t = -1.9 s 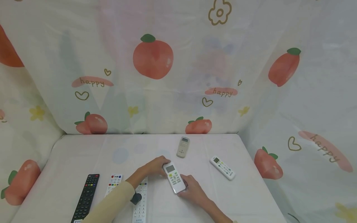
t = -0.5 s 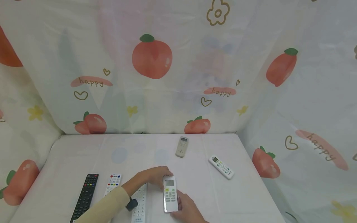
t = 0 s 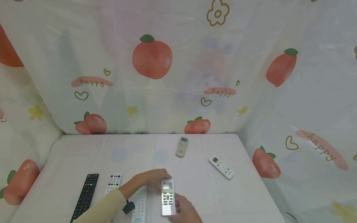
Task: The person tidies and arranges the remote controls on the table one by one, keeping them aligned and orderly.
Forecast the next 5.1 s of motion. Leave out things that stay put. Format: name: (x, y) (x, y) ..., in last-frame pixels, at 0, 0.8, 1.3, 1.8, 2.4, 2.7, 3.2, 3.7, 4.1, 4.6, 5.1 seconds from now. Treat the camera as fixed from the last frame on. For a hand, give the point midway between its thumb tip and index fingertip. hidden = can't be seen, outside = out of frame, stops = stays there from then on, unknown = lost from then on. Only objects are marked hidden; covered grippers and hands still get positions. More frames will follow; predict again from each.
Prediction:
left hand: (174, 185) (173, 187) (173, 187) (172, 184) (176, 168) (178, 162) (184, 156) (185, 155) stops
right hand: (177, 205) (177, 208) (177, 209) (179, 208) (190, 192) (193, 174) (197, 153) (197, 145) (196, 144) stops

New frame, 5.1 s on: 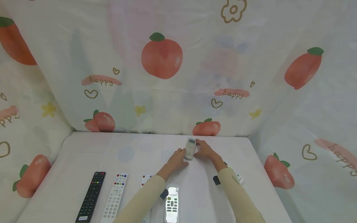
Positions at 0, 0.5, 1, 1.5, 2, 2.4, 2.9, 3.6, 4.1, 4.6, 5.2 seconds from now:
beige remote with small screen: (190, 149) (190, 152) (191, 153) (191, 157) (193, 163) (196, 169) (198, 178) (200, 188) (201, 194) (202, 198) (202, 201)
left hand: (193, 156) (193, 156) (194, 157) (194, 161) (197, 169) (201, 176) (203, 185) (206, 197) (207, 205) (206, 211) (205, 214)
right hand: (202, 147) (201, 150) (202, 151) (201, 154) (202, 159) (205, 165) (206, 172) (208, 182) (207, 188) (207, 190) (207, 193)

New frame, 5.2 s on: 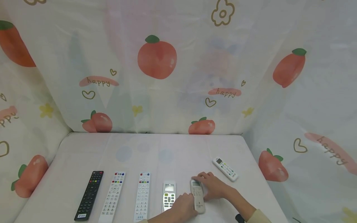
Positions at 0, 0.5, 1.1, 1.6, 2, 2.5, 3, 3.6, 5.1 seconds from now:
slim white remote with screen and green buttons: (225, 169) (225, 169) (225, 169) (225, 169) (225, 169) (225, 169) (225, 169) (226, 166) (231, 184)
left hand: (201, 208) (201, 205) (208, 185) (217, 173) (217, 167) (216, 164) (219, 164) (221, 166) (229, 177)
right hand: (202, 188) (204, 187) (213, 182) (230, 177) (241, 175) (241, 177) (241, 177) (239, 179) (237, 196)

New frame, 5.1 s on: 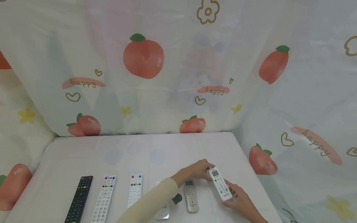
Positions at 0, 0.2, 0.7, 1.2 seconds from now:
slim white remote with screen and green buttons: (220, 184) (221, 188) (220, 194) (223, 193)
left hand: (220, 173) (221, 177) (221, 182) (223, 182)
right hand: (228, 191) (228, 195) (227, 200) (229, 200)

